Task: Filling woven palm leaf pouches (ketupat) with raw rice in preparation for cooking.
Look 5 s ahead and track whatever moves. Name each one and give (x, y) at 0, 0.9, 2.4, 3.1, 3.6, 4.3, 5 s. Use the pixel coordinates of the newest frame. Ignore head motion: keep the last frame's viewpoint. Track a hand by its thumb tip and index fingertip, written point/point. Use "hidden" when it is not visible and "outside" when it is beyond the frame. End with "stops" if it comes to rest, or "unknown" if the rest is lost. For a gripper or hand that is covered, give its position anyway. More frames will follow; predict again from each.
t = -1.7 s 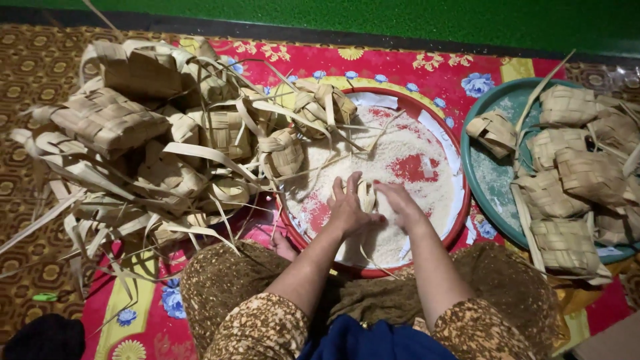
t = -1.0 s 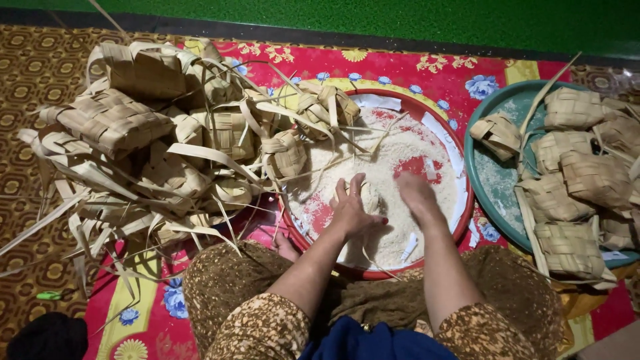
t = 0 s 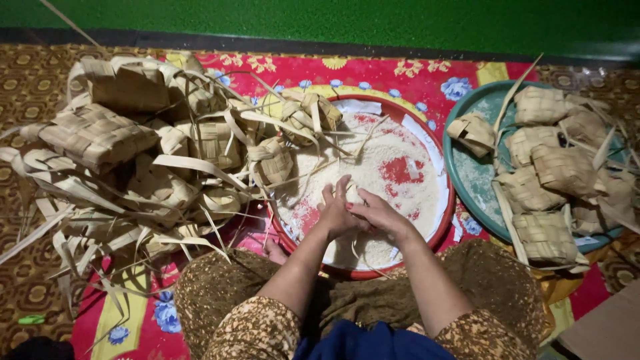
small woven palm leaf pouch: (352, 197) (360, 192) (365, 192) stops
left hand: (370, 229)/(350, 178) (379, 193)/(352, 174) (387, 211)/(359, 159) (385, 211)/(362, 159) (381, 209)/(368, 159) stops
right hand: (339, 206)/(353, 197) (370, 183)/(375, 177) (360, 226)/(380, 187) (356, 214)/(375, 189) (358, 209)/(373, 193) (364, 196)/(370, 192) (372, 186)/(365, 190)

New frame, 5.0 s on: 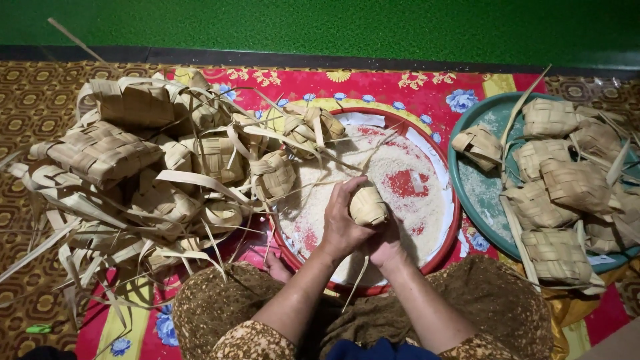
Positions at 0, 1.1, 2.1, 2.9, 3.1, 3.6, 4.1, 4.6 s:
small woven palm leaf pouch: (367, 206) (358, 203) (359, 217) (363, 218) (359, 218) (353, 212) (357, 207) (358, 206)
left hand: (386, 225)/(366, 176) (363, 223)/(349, 192) (355, 193)/(357, 189) (358, 207)/(359, 203) (346, 200)/(351, 193) (340, 197)/(346, 195) (342, 201)/(344, 212) (341, 198)/(346, 214)
right hand: (373, 200)/(366, 204) (361, 218)/(360, 210) (369, 205)/(357, 200) (364, 203)/(355, 198) (366, 199)/(361, 182) (352, 232)/(343, 188) (349, 226)/(350, 194) (361, 231)/(358, 183)

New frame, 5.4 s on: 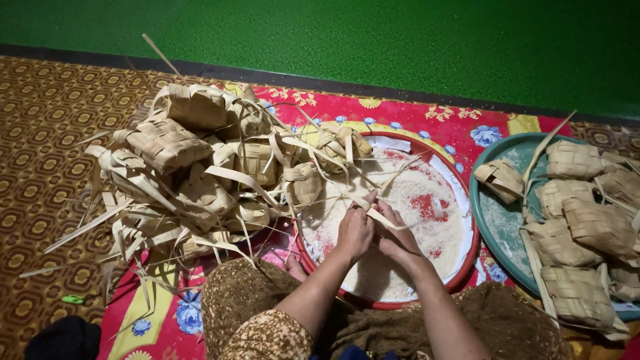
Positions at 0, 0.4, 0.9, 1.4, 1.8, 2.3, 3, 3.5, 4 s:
left hand: (370, 216)/(376, 202) (372, 218)/(379, 200) (382, 218)/(375, 220) (382, 220)/(376, 215) (387, 216)/(377, 213) (385, 210)/(384, 194) (384, 215)/(382, 204) (384, 216)/(382, 203) (384, 213)/(381, 196)
right hand: (366, 236)/(374, 199) (377, 243)/(378, 197) (375, 242)/(379, 200) (374, 240)/(382, 200) (381, 230)/(378, 205) (379, 241)/(377, 201) (386, 222)/(380, 209) (385, 245)/(382, 204) (384, 240)/(380, 201)

